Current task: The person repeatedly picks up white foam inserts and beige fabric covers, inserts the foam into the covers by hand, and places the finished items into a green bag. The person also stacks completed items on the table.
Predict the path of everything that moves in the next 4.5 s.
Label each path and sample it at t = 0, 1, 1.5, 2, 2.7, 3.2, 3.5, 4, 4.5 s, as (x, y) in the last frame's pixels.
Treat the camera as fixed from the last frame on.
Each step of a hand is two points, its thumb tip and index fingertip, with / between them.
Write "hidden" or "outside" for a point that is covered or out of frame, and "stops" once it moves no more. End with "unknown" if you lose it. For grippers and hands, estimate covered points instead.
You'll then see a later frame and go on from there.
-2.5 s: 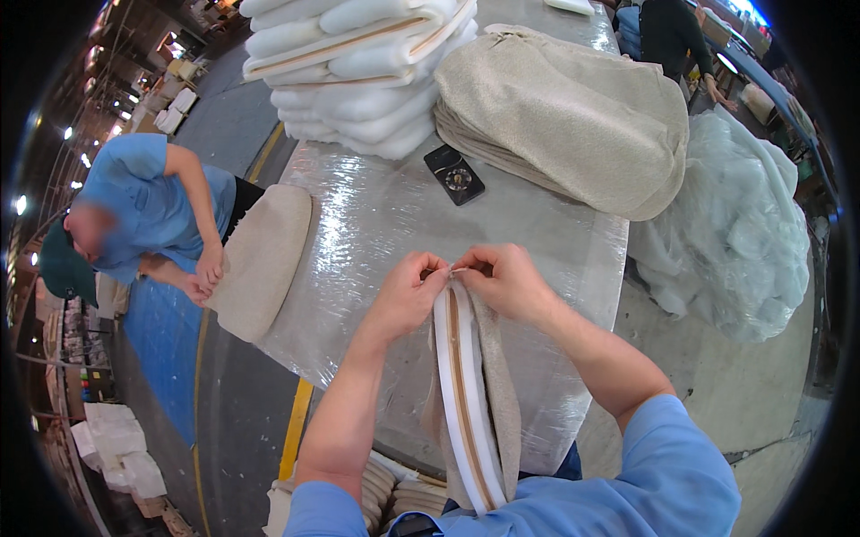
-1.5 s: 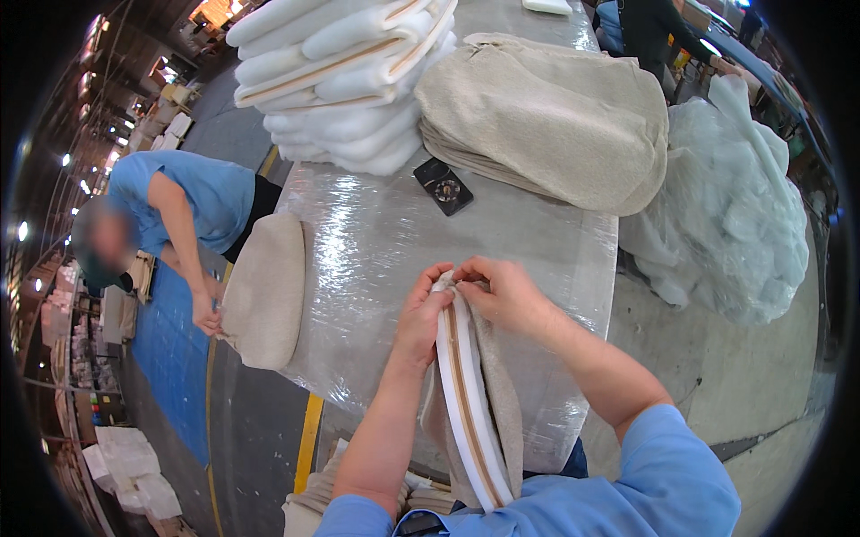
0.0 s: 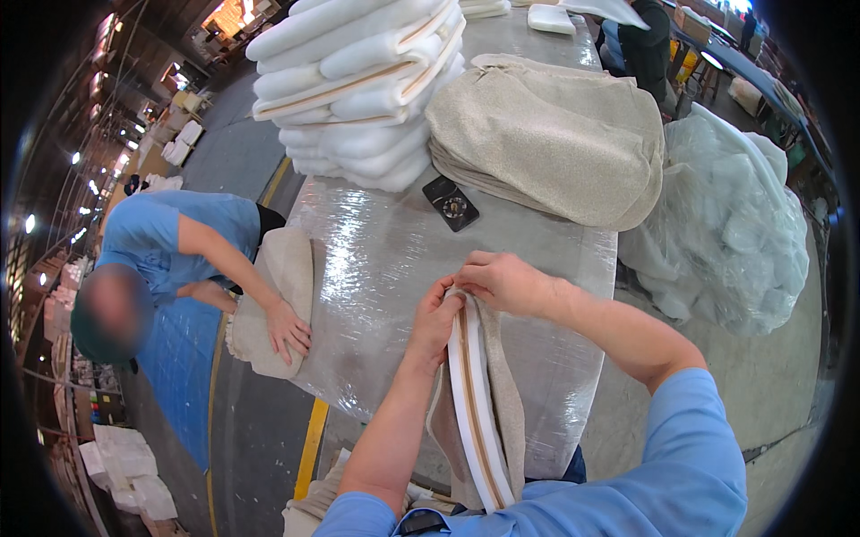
left hand: (460, 294)/(464, 276) (467, 294)/(468, 277) (467, 294)/(469, 277) (465, 298)/(465, 275) (455, 304)/(469, 280) (452, 299)/(463, 300) (447, 316)/(458, 319) (442, 317)/(449, 314) (435, 317)/(445, 312)
right hand: (470, 290)/(460, 283) (480, 289)/(472, 281) (484, 292)/(483, 286) (475, 290)/(473, 282) (467, 302)/(458, 302) (453, 329)/(464, 335) (452, 355)/(471, 351) (460, 261)/(430, 291) (455, 291)/(435, 289)

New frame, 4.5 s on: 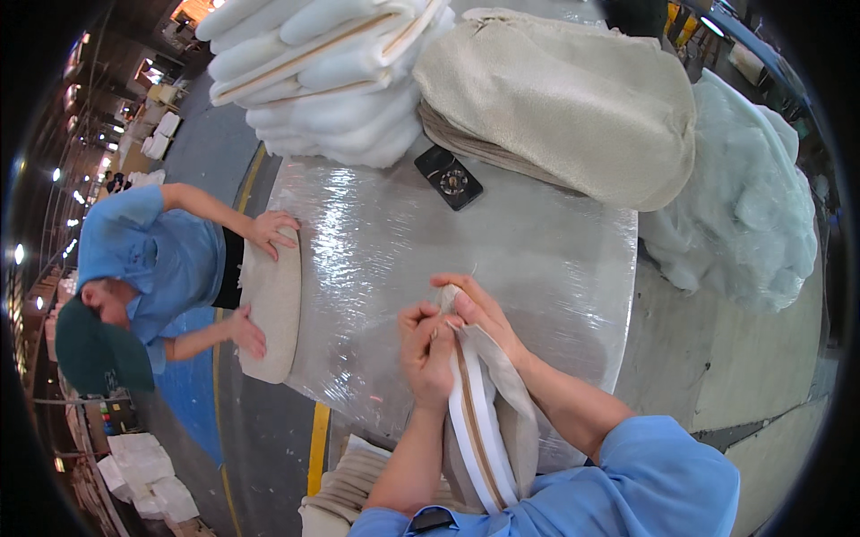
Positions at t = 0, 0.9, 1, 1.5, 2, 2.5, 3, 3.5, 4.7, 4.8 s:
foam insert in beige fabric cover: (484, 409) (504, 378) (511, 383) (528, 389) (585, 388) (565, 392) (576, 400) (580, 415) (567, 454) (570, 455)
left hand: (440, 324)/(451, 316) (463, 362)/(458, 360) (502, 401)/(499, 398) (489, 419)/(481, 394) (580, 449)/(569, 395) (584, 346)/(563, 336) (598, 363)/(581, 362) (613, 357)/(600, 359) (623, 393)/(620, 393) (621, 393)/(619, 392)
right hand: (462, 294)/(437, 287) (541, 274)/(539, 282) (567, 288)/(563, 292) (589, 350)/(592, 345) (616, 355)/(605, 348) (608, 373)/(606, 363) (620, 393)/(615, 383) (601, 386)/(593, 377) (587, 425)/(571, 416) (587, 423)/(572, 415)

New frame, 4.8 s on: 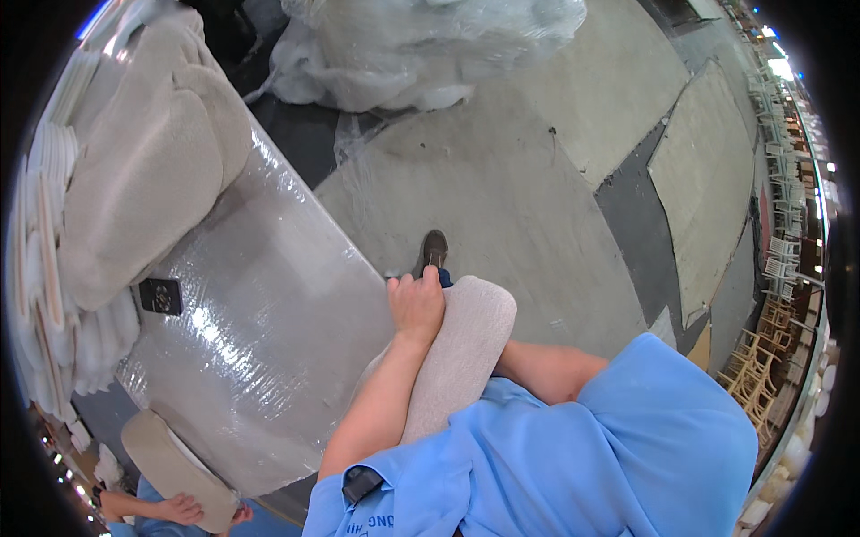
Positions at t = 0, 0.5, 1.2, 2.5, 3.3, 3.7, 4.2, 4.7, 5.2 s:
foam insert in beige fabric cover: (457, 356) (432, 356) (445, 362) (443, 380) (427, 381) (374, 356) (322, 358) (338, 352) (342, 342)
left hand: (436, 275)/(433, 277) (411, 321)/(395, 314) (368, 349)/(364, 359) (361, 415)/(378, 419) (371, 446)/(382, 443) (279, 415)/(283, 392) (182, 355)/(192, 328) (272, 344)/(291, 307) (275, 325)/(235, 309)
right hand: (450, 313)/(437, 314) (450, 301)/(436, 305) (466, 285)/(453, 296) (457, 273)/(479, 281) (470, 297)/(485, 289) (471, 278)/(455, 249) (469, 437)/(437, 411) (223, 253)/(229, 260) (202, 273)/(197, 268)

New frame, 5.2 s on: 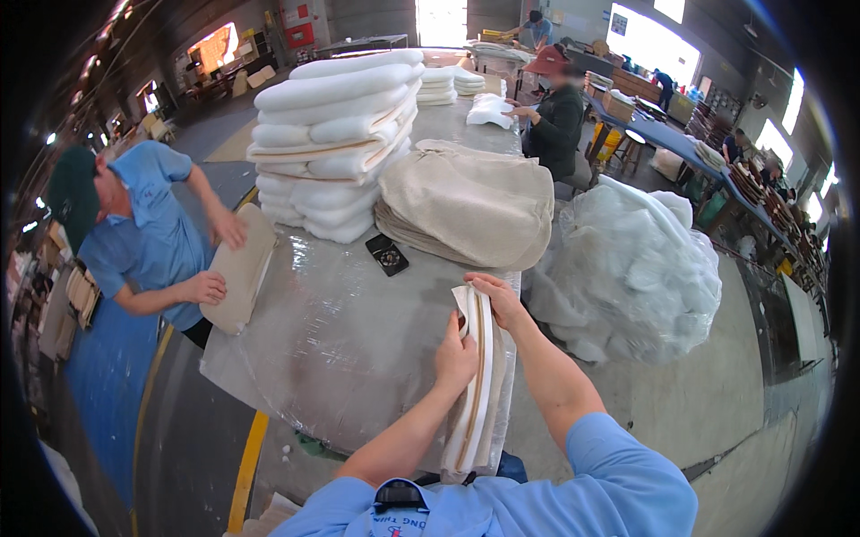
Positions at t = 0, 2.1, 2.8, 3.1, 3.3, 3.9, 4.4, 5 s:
foam insert in beige fabric cover: (477, 383) (499, 375) (508, 315) (502, 333) (499, 355) (500, 315) (491, 331) (488, 335)
left hand: (467, 337)/(453, 309) (474, 325)/(489, 338) (502, 264)/(504, 292) (458, 280)/(481, 290) (473, 358)/(484, 372) (484, 249)/(492, 280) (479, 255)/(489, 259) (478, 279)/(475, 266)
right hand: (471, 279)/(463, 275) (523, 304)/(519, 305) (516, 304)/(515, 301) (516, 301)/(513, 296) (527, 316)/(524, 308) (509, 291)/(504, 294) (492, 286)/(491, 275) (490, 271)/(487, 270)

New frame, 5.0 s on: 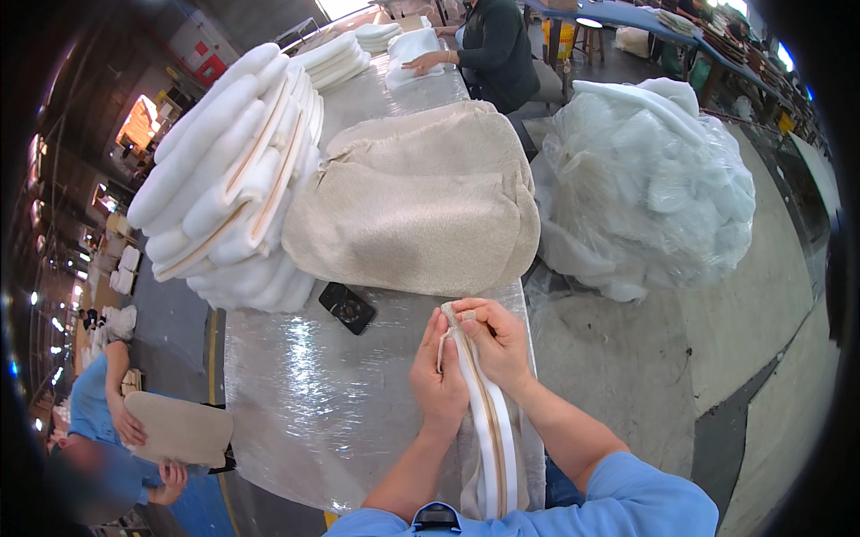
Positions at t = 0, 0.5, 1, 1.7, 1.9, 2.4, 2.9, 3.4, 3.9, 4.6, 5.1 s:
left hand: (450, 341)/(442, 317) (406, 333)/(431, 317) (428, 254)/(451, 260) (417, 288)/(435, 286) (447, 340)/(444, 303) (463, 357)/(436, 312) (474, 365)/(447, 323) (446, 354)/(450, 347) (450, 359)/(445, 347) (455, 301)/(474, 317) (444, 294)/(458, 308)
right hand: (464, 321)/(460, 319) (477, 249)/(456, 272) (476, 233)/(428, 238) (468, 290)/(451, 271) (470, 322)/(457, 300) (455, 321)/(453, 323) (457, 327)/(452, 328) (463, 339)/(458, 342) (453, 346)/(444, 341) (466, 353)/(460, 354) (519, 435)/(521, 397)

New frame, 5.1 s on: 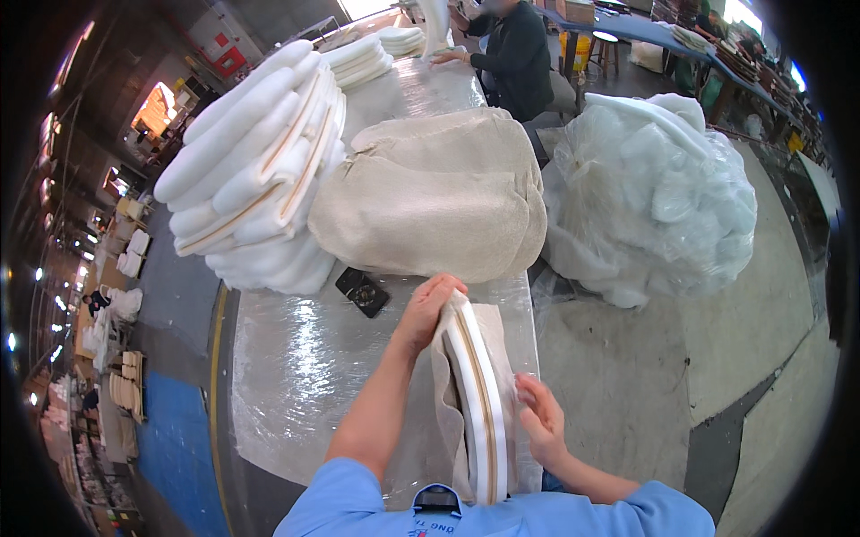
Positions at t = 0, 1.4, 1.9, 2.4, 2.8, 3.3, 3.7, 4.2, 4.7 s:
foam insert in beige fabric cover: (474, 400) (495, 436) (502, 427) (511, 412) (509, 409) (505, 414) stops
left hand: (452, 278)/(465, 292) (492, 339)/(499, 313) (505, 324)/(505, 325) (494, 332)/(493, 332) (491, 340)/(490, 341) (486, 341)/(485, 343) (487, 338)/(485, 341) (484, 342)/(483, 344) (481, 345)/(480, 346)
right hand: (519, 414)/(521, 379) (509, 337)/(506, 342) (515, 328)/(508, 335) (544, 309)/(524, 323) (508, 300)/(482, 329) (491, 317)/(489, 308) (499, 353)/(511, 359) (516, 328)/(513, 333) (504, 317)/(490, 309)

